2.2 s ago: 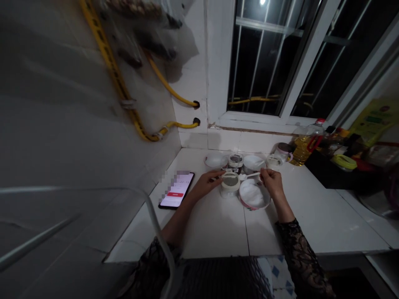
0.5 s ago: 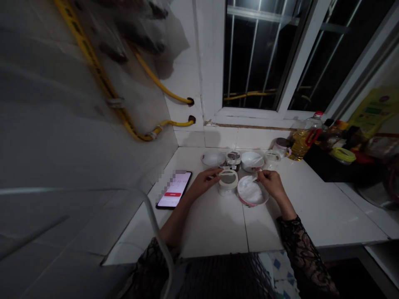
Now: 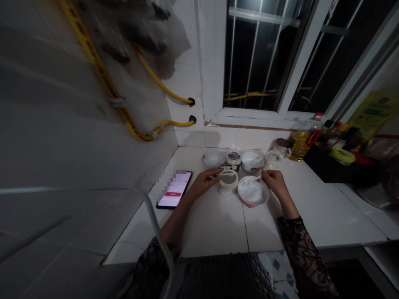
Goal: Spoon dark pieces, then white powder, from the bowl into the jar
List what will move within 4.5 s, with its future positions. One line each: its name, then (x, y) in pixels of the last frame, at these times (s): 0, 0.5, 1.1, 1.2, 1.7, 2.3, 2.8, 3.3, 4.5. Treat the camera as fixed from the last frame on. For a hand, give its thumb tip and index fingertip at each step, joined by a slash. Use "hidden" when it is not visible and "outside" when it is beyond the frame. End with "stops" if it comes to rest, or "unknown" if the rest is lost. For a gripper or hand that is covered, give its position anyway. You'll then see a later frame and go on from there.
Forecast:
small white plastic spoon: (256, 179) (243, 170) (247, 175) (256, 177) (254, 181) (252, 182) (258, 180) (249, 173) (255, 180)
right hand: (260, 170)/(264, 181) (255, 163)/(253, 175) (256, 170)/(256, 179) (261, 170)/(265, 181) (256, 179)/(266, 185) (254, 178)/(265, 184) (259, 172)/(266, 182) (257, 166)/(260, 178) (259, 178)/(267, 185)

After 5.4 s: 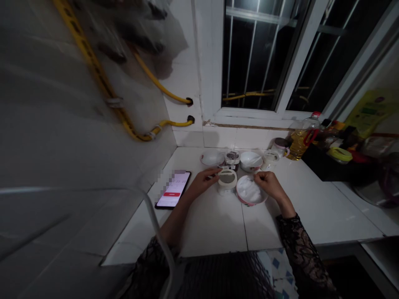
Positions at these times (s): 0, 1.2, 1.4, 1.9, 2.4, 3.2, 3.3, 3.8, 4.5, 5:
small white plastic spoon: (251, 182) (249, 173) (240, 170) (243, 174) (250, 180) (254, 180) (254, 180) (254, 180) (252, 182) (253, 175)
right hand: (254, 177)/(262, 183) (256, 164)/(259, 177) (250, 164)/(250, 175) (253, 169)/(253, 177) (253, 175)/(260, 184) (258, 171)/(264, 181) (258, 172)/(263, 182) (258, 172)/(263, 182) (255, 172)/(261, 182) (258, 167)/(262, 178)

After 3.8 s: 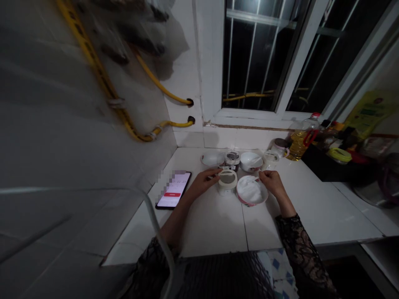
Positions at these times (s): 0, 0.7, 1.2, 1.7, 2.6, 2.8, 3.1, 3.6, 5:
small white plastic spoon: (254, 180) (252, 182) (253, 175) (233, 180) (249, 181) (249, 181) (251, 181) (254, 180) (258, 178)
right hand: (258, 172)/(263, 182) (255, 173)/(261, 182) (258, 167)/(261, 178) (236, 178)/(240, 183) (252, 174)/(255, 184) (252, 175)/(257, 184) (253, 172)/(259, 183) (256, 169)/(262, 181) (264, 169)/(268, 179)

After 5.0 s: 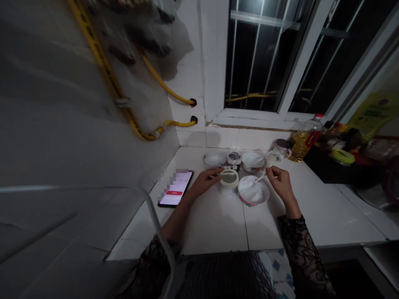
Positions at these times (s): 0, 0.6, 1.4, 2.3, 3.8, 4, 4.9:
small white plastic spoon: (259, 178) (255, 180) (259, 180) (238, 177) (252, 181) stops
right hand: (265, 169)/(270, 179) (258, 178)/(268, 184) (262, 170)/(268, 181) (245, 176)/(244, 182) (254, 178)/(262, 185) (251, 178)/(260, 186) (257, 176)/(262, 184)

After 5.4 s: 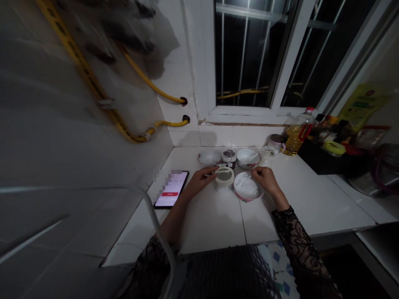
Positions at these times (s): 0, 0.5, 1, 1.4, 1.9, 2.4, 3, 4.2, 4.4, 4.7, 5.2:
small white plastic spoon: (249, 177) (248, 177) (252, 175) (241, 167) (237, 172) (248, 177) (248, 177) (233, 170) (230, 176) (252, 170) (247, 179)
right hand: (251, 171)/(257, 178) (249, 172)/(257, 179) (254, 167)/(259, 177) (252, 160)/(254, 172) (246, 166)/(246, 175) (251, 169)/(253, 178) (249, 170)/(256, 179) (240, 166)/(241, 175) (233, 173)/(236, 179) (257, 164)/(257, 174) (246, 175)/(247, 181)

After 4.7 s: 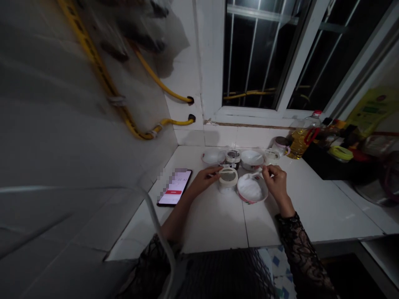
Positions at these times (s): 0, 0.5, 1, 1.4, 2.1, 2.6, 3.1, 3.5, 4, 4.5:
small white plastic spoon: (257, 173) (251, 181) (253, 179) (251, 178) (251, 179) (252, 179) (256, 179) (242, 170) (255, 173) (252, 181)
right hand: (262, 167)/(262, 177) (250, 177)/(251, 183) (256, 172)/(259, 183) (253, 176)/(259, 185) (252, 177)/(260, 184) (255, 176)/(261, 183) (261, 170)/(266, 180) (251, 164)/(252, 176) (261, 168)/(262, 178) (255, 176)/(259, 184)

